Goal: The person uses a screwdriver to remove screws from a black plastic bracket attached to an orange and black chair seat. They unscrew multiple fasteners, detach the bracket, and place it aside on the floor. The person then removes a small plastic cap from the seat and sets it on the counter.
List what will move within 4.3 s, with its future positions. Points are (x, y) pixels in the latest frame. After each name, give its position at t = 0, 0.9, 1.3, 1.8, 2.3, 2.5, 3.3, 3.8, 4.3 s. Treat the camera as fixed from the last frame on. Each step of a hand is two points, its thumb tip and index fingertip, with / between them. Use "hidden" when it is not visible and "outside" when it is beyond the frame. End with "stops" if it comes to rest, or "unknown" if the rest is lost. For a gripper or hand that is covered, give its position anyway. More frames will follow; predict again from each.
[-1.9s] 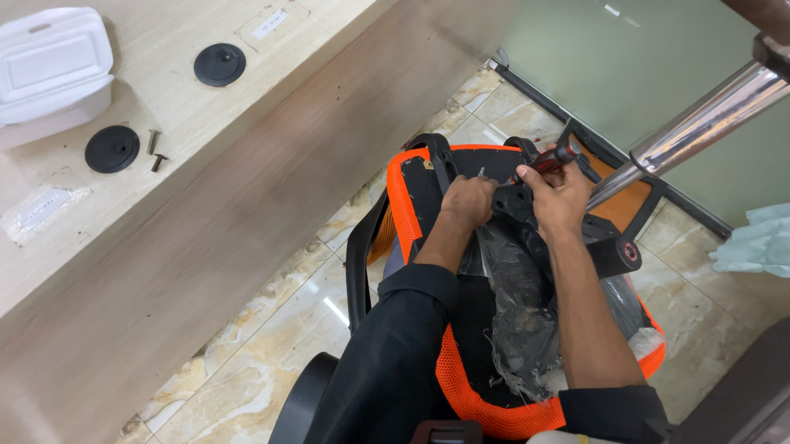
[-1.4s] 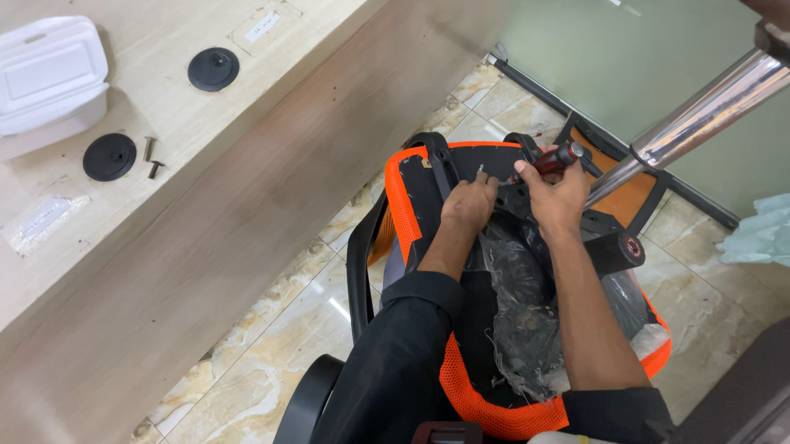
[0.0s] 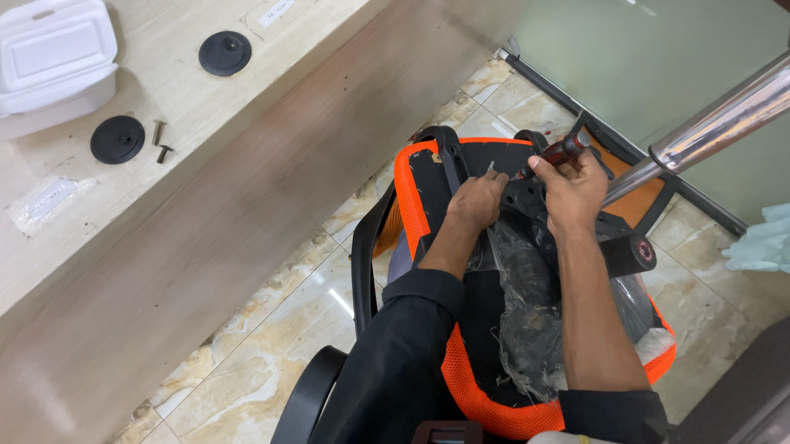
left hand: (494, 198)/(503, 182) (496, 194)/(501, 183) (491, 195)/(500, 182) (491, 193)/(498, 180) (491, 194)/(499, 181) (495, 191)/(500, 182) (491, 214)/(491, 182) (493, 194)/(483, 187) (495, 198)/(475, 178)
right hand: (534, 162)/(554, 143) (555, 147)/(563, 138) (535, 159)/(562, 136) (538, 159)/(573, 134) (544, 158)/(567, 140) (550, 166)/(581, 130) (552, 164)/(574, 135) (548, 158)/(578, 128) (555, 159)/(581, 134)

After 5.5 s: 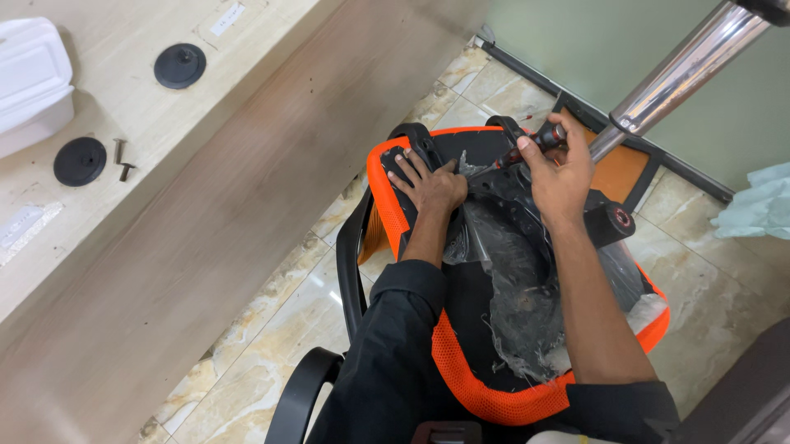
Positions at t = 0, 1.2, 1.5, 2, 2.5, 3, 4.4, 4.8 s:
red and black screwdriver: (527, 148) (508, 135) (516, 138) (520, 147) (513, 141) (511, 147) (510, 148) (505, 163)
right hand: (521, 143)/(546, 118) (500, 140)/(521, 104) (506, 138)/(528, 112) (488, 155)/(513, 133) (484, 157)/(501, 137) (483, 164)/(502, 138) (480, 162)/(495, 147) (467, 177)/(473, 170)

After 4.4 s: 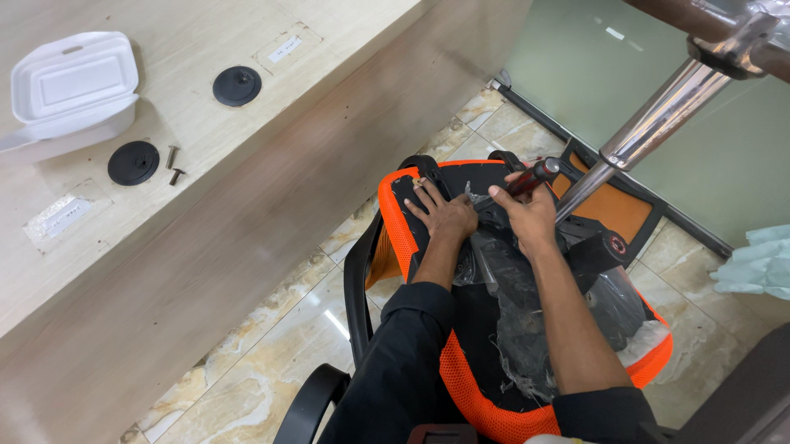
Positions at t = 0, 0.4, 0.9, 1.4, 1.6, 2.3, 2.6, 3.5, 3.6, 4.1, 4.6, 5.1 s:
red and black screwdriver: (522, 184) (516, 197) (520, 207) (518, 168) (521, 174) (534, 186) (531, 184) (481, 206) (479, 206) (481, 205) (477, 204) (489, 209)
right hand: (494, 194)/(508, 182) (479, 207)/(485, 201) (478, 213)/(475, 209) (489, 184)/(495, 184) (492, 194)/(511, 172) (515, 186)/(523, 180) (519, 192)/(531, 172) (474, 215)/(485, 208) (474, 213)/(483, 201) (475, 215)/(481, 207) (475, 217)/(479, 199) (497, 224)/(499, 211)

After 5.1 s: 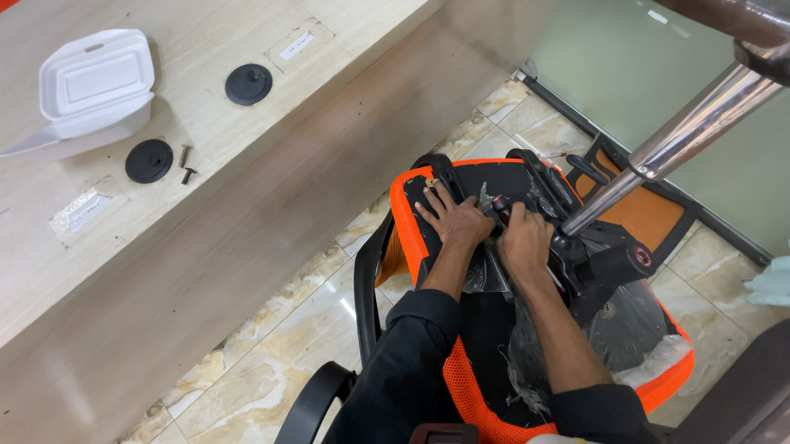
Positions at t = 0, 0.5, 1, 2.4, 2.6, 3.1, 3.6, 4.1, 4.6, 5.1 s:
red and black screwdriver: (502, 211) (574, 225) (599, 233) (585, 236) (587, 236) (583, 235) (567, 230) (573, 235) (566, 228) (570, 237)
black bracket with chrome column and wheeled base: (564, 247) (564, 247) (552, 254) (562, 242) (584, 240) (579, 253) (578, 275) (617, 277) (575, 272) (586, 283)
left hand: (489, 215)/(477, 203) (484, 215)/(477, 205) (481, 214)/(475, 206) (493, 225)/(501, 219) (488, 228)/(492, 225) (486, 223)/(491, 221) (483, 227)/(491, 226) (484, 227)/(486, 226) (485, 220)/(491, 214) (471, 218)/(472, 211)
right hand: (511, 227)/(513, 213) (561, 226)/(580, 227) (577, 223)/(595, 201) (560, 230)/(573, 218) (561, 233)/(573, 218) (555, 236)/(569, 217) (546, 238)/(564, 215) (550, 242)/(568, 219) (544, 236)/(566, 209) (551, 235)/(558, 224)

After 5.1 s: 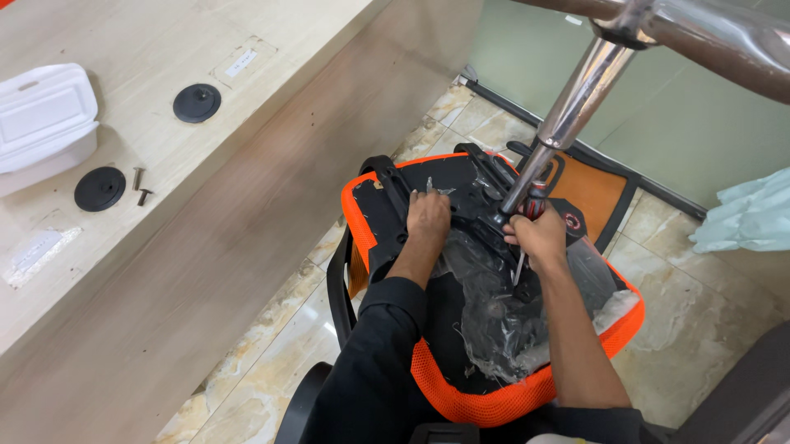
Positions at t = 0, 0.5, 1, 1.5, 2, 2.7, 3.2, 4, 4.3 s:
red and black screwdriver: (531, 216) (582, 225) (593, 233) (579, 233) (585, 239) (578, 234) (563, 237) stops
dark metal screw: hidden hidden hidden hidden hidden (253, 170) (145, 168) (136, 183) (136, 183)
left hand: (440, 212)/(440, 205) (438, 208)/(437, 203) (435, 212)/(433, 202) (435, 205)/(435, 197) (446, 181)/(438, 181) (271, 154)/(261, 146) (155, 156)/(161, 155) (289, 175)/(291, 154) (443, 240)/(426, 202)
right hand: (513, 216)/(518, 205) (552, 209)/(573, 207) (549, 246)/(565, 220) (531, 248)/(552, 226) (536, 251)/(553, 227) (528, 248)/(546, 227) (517, 252)/(533, 238) stops

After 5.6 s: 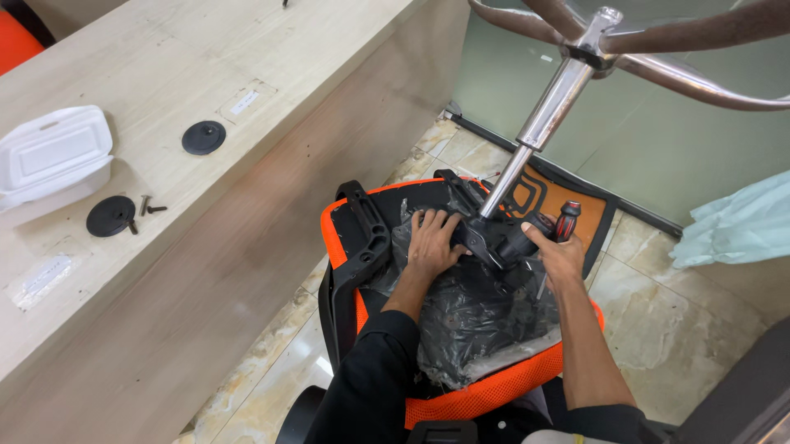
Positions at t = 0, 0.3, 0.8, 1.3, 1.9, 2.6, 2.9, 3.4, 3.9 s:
red and black screwdriver: (563, 231) (589, 229) (582, 260) (612, 253) (644, 200) (644, 202) (646, 210) (637, 247) (649, 281)
black bracket with chrome column and wheeled base: (491, 239) (509, 242) (517, 248) (544, 228) (563, 215) (550, 219) (556, 222) (566, 234) (573, 246)
orange and black chair seat: (463, 300) (463, 300) (463, 300) (463, 300) (463, 300) (434, 277) (430, 274) (444, 274) (447, 276)
left hand: (469, 250)/(460, 215) (496, 253)/(481, 215) (500, 254)/(487, 221) (523, 233)/(504, 211) (524, 236)/(519, 192) (498, 266)/(491, 230) (501, 266)/(491, 227) (508, 267)/(497, 235) (491, 257)/(474, 228)
right hand: (524, 228)/(538, 219) (550, 227)/(568, 216) (544, 274)/(554, 268) (582, 247)/(591, 241) (609, 200)/(622, 198) (611, 206)/(625, 198) (616, 219)/(630, 207) (610, 254)/(624, 237) (615, 280)/(628, 274)

